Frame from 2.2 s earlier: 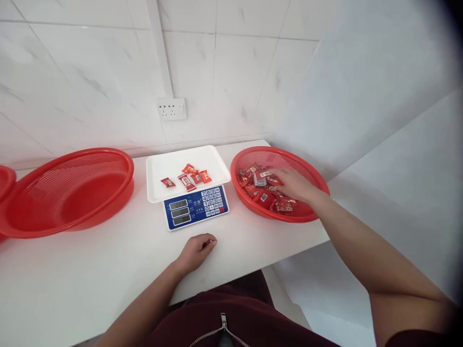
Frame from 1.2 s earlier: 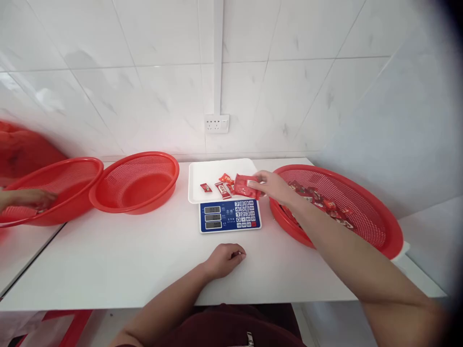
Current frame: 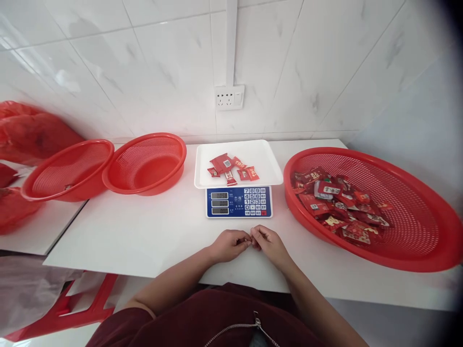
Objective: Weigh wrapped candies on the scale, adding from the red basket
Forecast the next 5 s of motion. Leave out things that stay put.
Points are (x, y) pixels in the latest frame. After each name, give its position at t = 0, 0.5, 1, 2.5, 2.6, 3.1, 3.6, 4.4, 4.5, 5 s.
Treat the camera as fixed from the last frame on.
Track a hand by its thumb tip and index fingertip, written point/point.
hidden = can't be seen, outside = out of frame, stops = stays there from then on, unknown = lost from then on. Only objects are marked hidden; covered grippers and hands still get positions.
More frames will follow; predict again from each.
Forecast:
small dark red candy: (213, 173) (213, 173) (213, 170) (248, 214) (252, 218) (207, 187) (180, 188) (145, 188) stops
left hand: (248, 243)/(253, 247) (226, 206)/(229, 205) (209, 176)/(214, 170) (244, 218)/(242, 209) (245, 216)/(242, 215) (202, 186)/(202, 189) (176, 171)/(173, 175) (236, 161)/(243, 160) (239, 161)/(246, 160) (243, 169)/(250, 168)
right hand: (250, 228)/(253, 240) (247, 234)/(249, 241) (247, 236)/(248, 242) (251, 220)/(249, 226) (249, 222)/(248, 229) (243, 234)/(245, 243) (240, 239)/(241, 249) stops

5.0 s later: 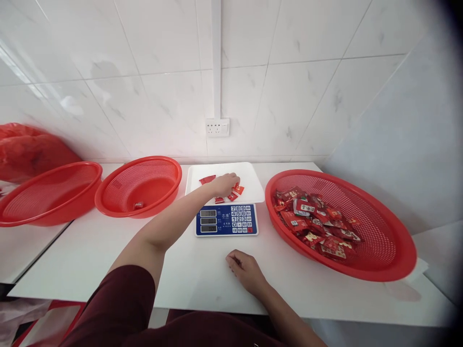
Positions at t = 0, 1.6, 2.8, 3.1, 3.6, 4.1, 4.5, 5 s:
small orange-red candy: hidden (148, 178) (163, 192) stops
small red candy: (232, 196) (145, 186) (160, 197) (160, 197) (160, 197) (160, 197) hidden hidden
small orange-red candy: (238, 189) (238, 189) (238, 189) (238, 189) (233, 185) (222, 178) (181, 184) (133, 190)
slim red candy with white label: (219, 199) (219, 199) (219, 199) (220, 197) (219, 189) (219, 182) (188, 188) (149, 195)
left hand: (230, 189)/(236, 188) (149, 184)/(143, 179) (218, 184)/(226, 178) (216, 197)/(222, 198) (229, 189)/(231, 186) (217, 183)/(219, 180) (173, 178)/(172, 169) (207, 190)/(216, 183)

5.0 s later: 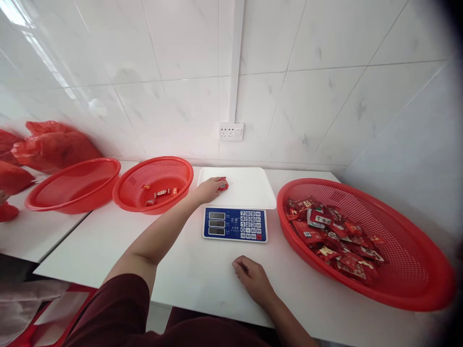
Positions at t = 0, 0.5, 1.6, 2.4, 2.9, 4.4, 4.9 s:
large red and gold packet with QR code: (222, 185) (217, 180) (244, 230) (223, 229) (166, 185) stops
left hand: (218, 192)/(227, 185) (208, 176)/(212, 176) (236, 218)/(239, 219) (208, 209)/(208, 214) (169, 197)/(169, 195) (245, 266)/(247, 268) (245, 265)/(246, 267)
right hand: (235, 264)/(235, 273) (233, 266)/(234, 272) (252, 230)/(250, 230) (249, 233)/(249, 246) (331, 242)/(328, 224) (341, 212)/(343, 196) (333, 237)/(328, 220)

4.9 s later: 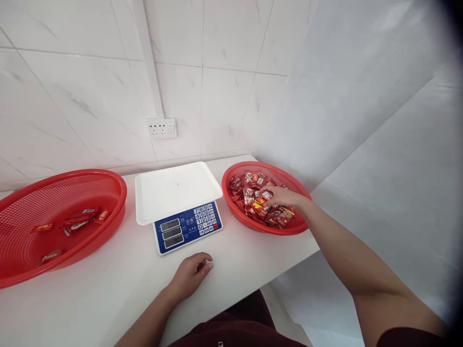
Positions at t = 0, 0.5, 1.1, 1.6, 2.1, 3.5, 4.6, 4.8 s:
red LOVE cartoon packet: hidden hidden hidden hidden hidden (241, 180) (220, 208) (221, 210)
large red, gold and white packet: hidden hidden hidden hidden hidden (263, 188) (249, 219) (247, 219)
left hand: (210, 263)/(212, 263) (210, 262)/(212, 261) (210, 261)/(211, 262) (209, 260)/(211, 261) (209, 260)/(211, 261) (218, 220)/(217, 210) (219, 212)/(214, 202) (222, 217)/(215, 206)
right hand: (264, 205)/(258, 193) (254, 192)/(255, 174) (269, 185)/(269, 181) (267, 172)/(266, 168) unknown

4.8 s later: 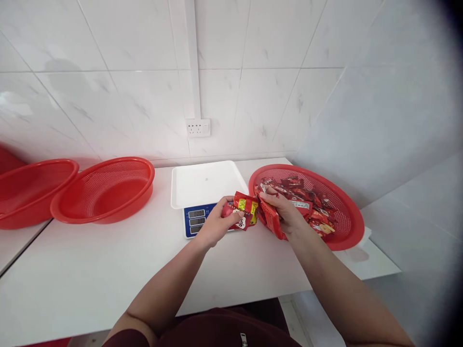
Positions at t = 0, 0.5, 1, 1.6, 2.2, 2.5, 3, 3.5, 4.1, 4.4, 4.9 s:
red LOVE cartoon packet: (246, 206) (237, 207) (205, 184) stops
small red and white candy packet: (238, 219) (225, 220) (220, 221) (213, 222) (217, 188) (222, 193) stops
large red, gold and white packet: (272, 219) (284, 217) (279, 229) (270, 233) (270, 233) (268, 232) (238, 222) (221, 224) (228, 255) stops
slim red candy with white label: hidden hidden (277, 199) (272, 203) (273, 204) (270, 204) (253, 203) (249, 199) (220, 188) stops
small orange-red candy: hidden hidden hidden hidden hidden hidden hidden hidden hidden (229, 179) (217, 180)
left hand: (246, 212)/(240, 202) (232, 211)/(228, 201) (209, 193)/(211, 181) (212, 208)/(214, 208) (220, 188)/(213, 177) (229, 206)/(232, 199) (237, 219)/(236, 210) (213, 221)/(218, 216) (221, 251)/(226, 241) stops
right hand: (258, 193)/(261, 190) (269, 189)/(271, 189) (265, 202)/(266, 202) (259, 207)/(263, 207) (261, 208)/(265, 208) (262, 206)/(267, 204) (252, 201)/(251, 200) (247, 195)/(247, 196) (228, 173)/(228, 169) (228, 176)/(224, 174) (218, 177)/(217, 169)

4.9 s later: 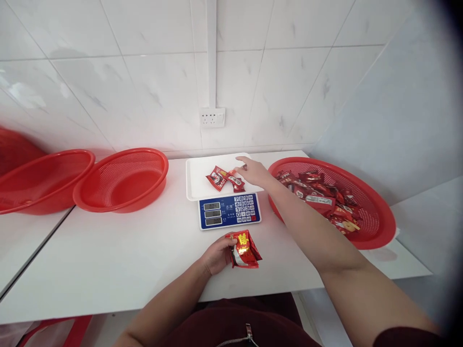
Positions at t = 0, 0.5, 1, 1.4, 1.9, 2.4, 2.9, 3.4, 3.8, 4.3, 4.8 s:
large red, gold and white packet: (244, 250) (244, 249) (244, 246) (244, 245) (246, 246) (245, 246) (245, 246) (246, 248) (246, 247) (254, 249) (256, 248)
small glossy red candy: hidden hidden hidden hidden hidden (260, 157) (233, 184) (229, 187) (229, 187) (229, 187) hidden
left hand: (238, 240)/(242, 237) (239, 238)/(243, 235) (238, 235)/(243, 232) (240, 235)/(242, 232) (240, 237)/(244, 233) (240, 238)/(244, 234) (240, 238)/(245, 234) (242, 239)/(245, 235) (246, 241)/(247, 233) (244, 233)/(245, 227) (240, 186)/(239, 172)

